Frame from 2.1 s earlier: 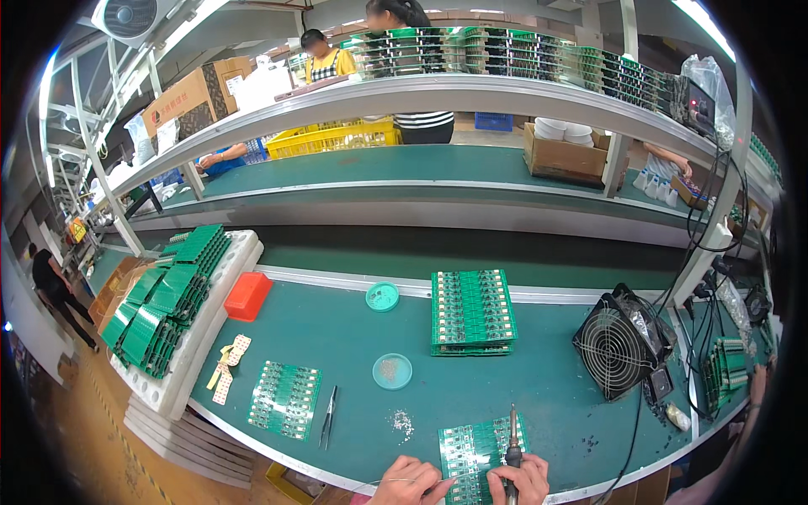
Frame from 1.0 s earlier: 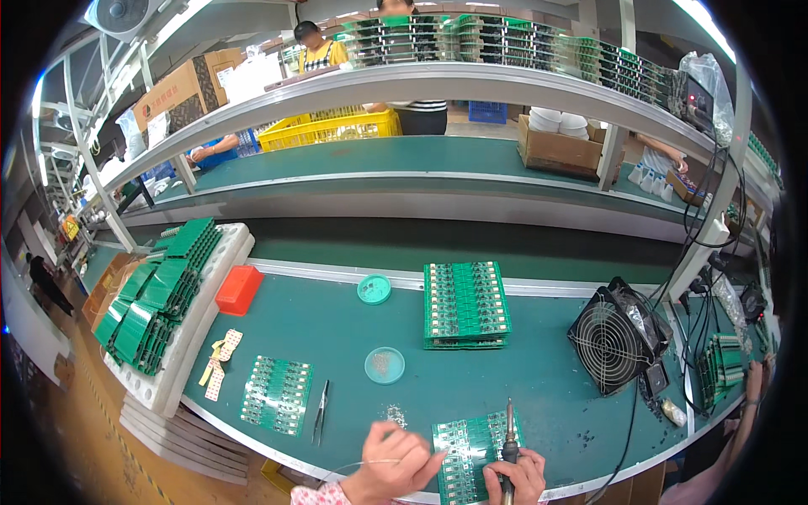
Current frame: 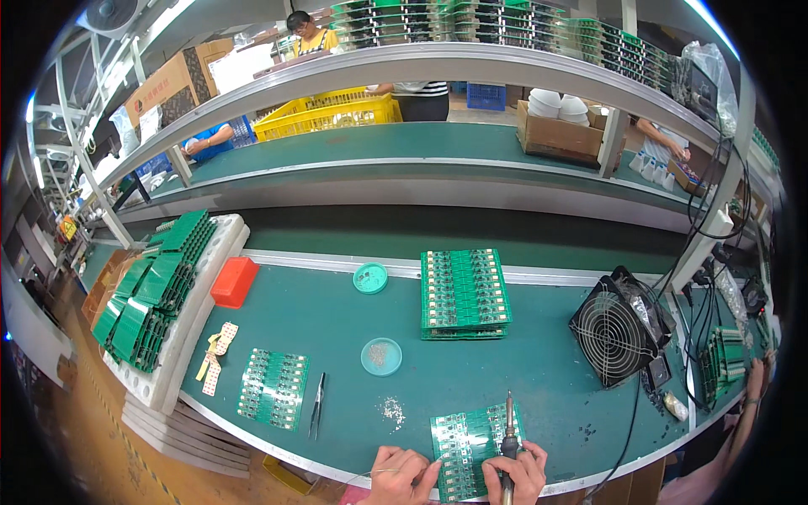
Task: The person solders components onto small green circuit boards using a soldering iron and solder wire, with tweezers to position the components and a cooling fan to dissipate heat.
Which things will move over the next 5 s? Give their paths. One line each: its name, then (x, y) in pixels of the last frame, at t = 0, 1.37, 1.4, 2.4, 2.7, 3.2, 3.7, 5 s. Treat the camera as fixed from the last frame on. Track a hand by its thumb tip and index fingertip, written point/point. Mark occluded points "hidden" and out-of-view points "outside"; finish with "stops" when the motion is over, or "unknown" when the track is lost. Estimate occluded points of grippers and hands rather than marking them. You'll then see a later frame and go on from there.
soldering iron: (509, 448) (503, 450) (501, 450) (692, 363) (686, 340) (683, 334) (670, 315) (674, 337)
right hand: (487, 465)/(493, 462) (481, 466)/(487, 464) (481, 466)/(486, 463) (699, 351)/(691, 352) (694, 331)/(685, 334) (690, 323)/(681, 326) (682, 308)/(673, 311) (682, 368)/(676, 360)

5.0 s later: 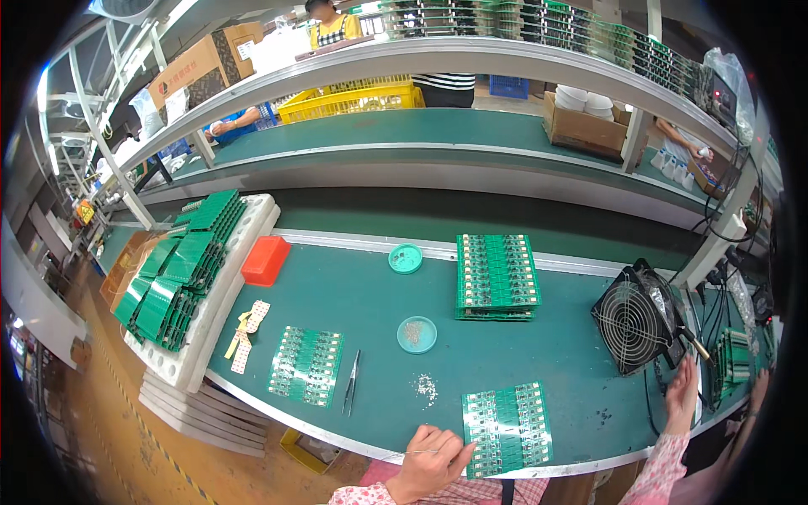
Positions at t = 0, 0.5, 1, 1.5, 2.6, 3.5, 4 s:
soldering iron: (684, 332) (688, 329) (707, 361) (623, 470) (552, 433) stops
thin solder wire: (414, 452) (421, 454) (427, 460) hidden (475, 501) (462, 504) (401, 418)
left hand: (472, 445)/(455, 454) (480, 447)/(461, 455) (481, 453)/(464, 460) (479, 455)/(462, 460) outside outside (453, 416)/(452, 418)
right hand: (690, 364)/(685, 355) (704, 347)/(703, 335) (716, 364)/(712, 357) (630, 463)/(630, 460) (537, 444)/(538, 439) stops

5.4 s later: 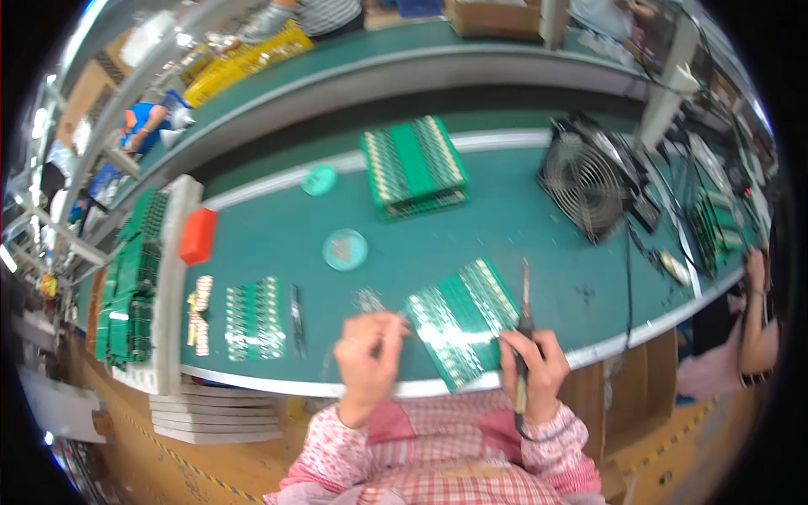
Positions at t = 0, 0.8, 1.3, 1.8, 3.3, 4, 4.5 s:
soldering iron: (525, 332) (531, 323) (530, 320) (532, 326) (458, 399) (452, 411) (503, 335)
thin solder wire: (350, 341) (366, 365) (358, 366) (359, 363) (372, 384) stops
left hand: (392, 324)/(398, 334) (411, 355)/(405, 367) (404, 355)/(397, 368) (403, 356)/(396, 368) (415, 374)/(408, 384) stops
right hand: (507, 347)/(510, 335) (498, 351)/(514, 317) (501, 353)/(512, 316) (513, 363)/(515, 327) (447, 400)/(454, 394) (449, 412)/(438, 405) (491, 355)/(487, 338)

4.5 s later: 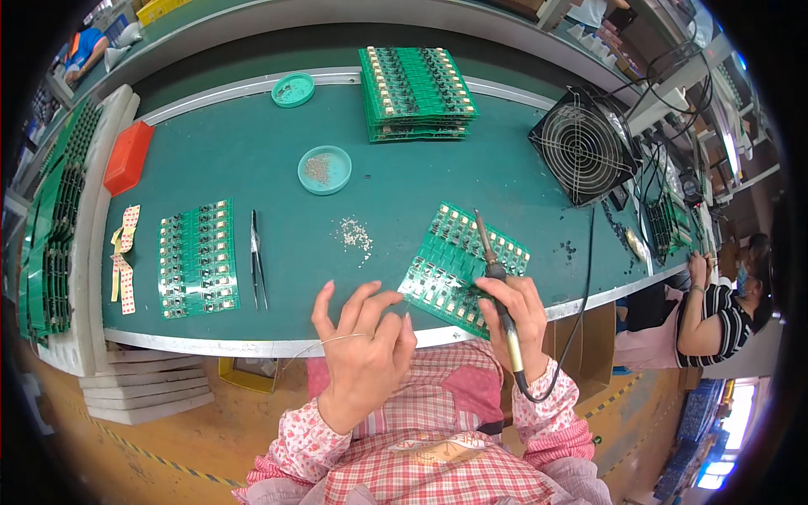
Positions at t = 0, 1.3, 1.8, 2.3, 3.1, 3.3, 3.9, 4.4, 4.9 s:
soldering iron: (499, 282) (457, 364) (517, 297) (500, 282) (472, 304) (489, 283) (497, 269) (498, 274) (513, 264)
thin solder wire: (350, 336) (353, 336) (350, 335) (337, 303) (383, 328) (367, 337) (333, 330) (342, 333) (332, 333)
left hand: (400, 323)/(392, 337) (403, 323)/(396, 334) (399, 315)/(395, 313) (392, 298)/(393, 294) (431, 330)/(427, 328) (413, 330)/(406, 334) (377, 304)/(377, 305) (389, 308)/(387, 307) (378, 309)/(383, 310)
right hand: (481, 303)/(485, 284) (449, 369)/(446, 361) (492, 320)/(496, 304) (481, 300)/(489, 278) (452, 327)/(457, 314) (467, 305)/(476, 293) (475, 287)/(485, 268) (476, 293)/(485, 274) (490, 280)/(498, 263)

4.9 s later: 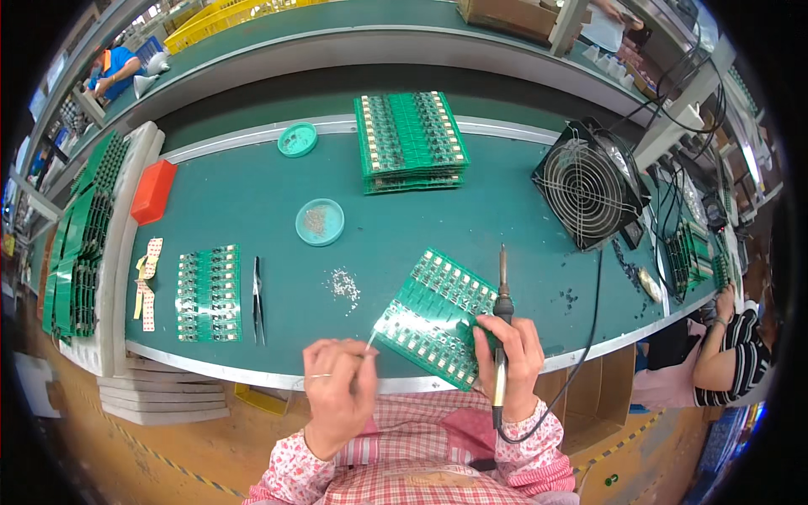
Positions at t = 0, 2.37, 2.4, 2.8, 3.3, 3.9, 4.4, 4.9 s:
soldering iron: (502, 318) (448, 412) (449, 412) (444, 415) (444, 414) (439, 412) (479, 411) (455, 405)
thin solder wire: (318, 375) (351, 374) stops
left hand: (363, 356)/(367, 358) (395, 371)/(385, 376) (395, 371)/(385, 376) (394, 371)/(384, 376) (394, 371)/(384, 376) (393, 371)/(383, 376) (396, 375)/(385, 383) (392, 368)/(385, 373)
right hand: (480, 333)/(485, 318) (438, 410)/(433, 403) (438, 411)/(432, 404) (438, 414)/(428, 408) (439, 415)/(427, 410) (431, 414)/(423, 407) (466, 417)/(469, 407) (443, 407)/(445, 398)

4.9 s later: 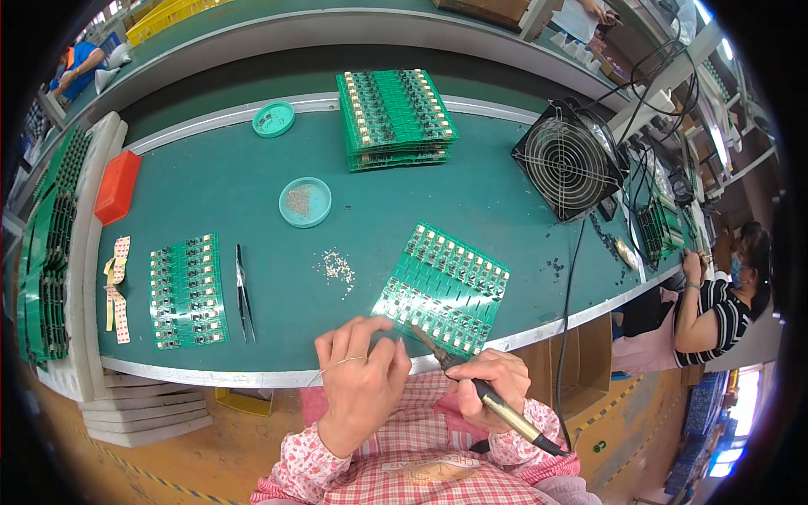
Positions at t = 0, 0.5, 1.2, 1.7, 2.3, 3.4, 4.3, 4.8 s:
soldering iron: (467, 376) (454, 382) (639, 227) (628, 253) (497, 362) (479, 381) (482, 384) (483, 372)
thin solder wire: (347, 360) (346, 359) (324, 362) (338, 381) (368, 400) (365, 375) (362, 373) (362, 367)
left hand: (392, 348)/(387, 354) (391, 350)/(386, 355) (373, 350)/(366, 358) (387, 364)/(385, 370) (421, 396)/(409, 400) (409, 361)/(403, 368) (411, 359)/(404, 361) (409, 355)/(403, 358)
right hand: (455, 380)/(456, 370) (446, 385)/(442, 379) (635, 221)/(634, 212) (623, 253)/(619, 246) (478, 388)/(472, 378) (460, 382)/(466, 375) (467, 387)/(466, 378) (467, 375)/(472, 368)

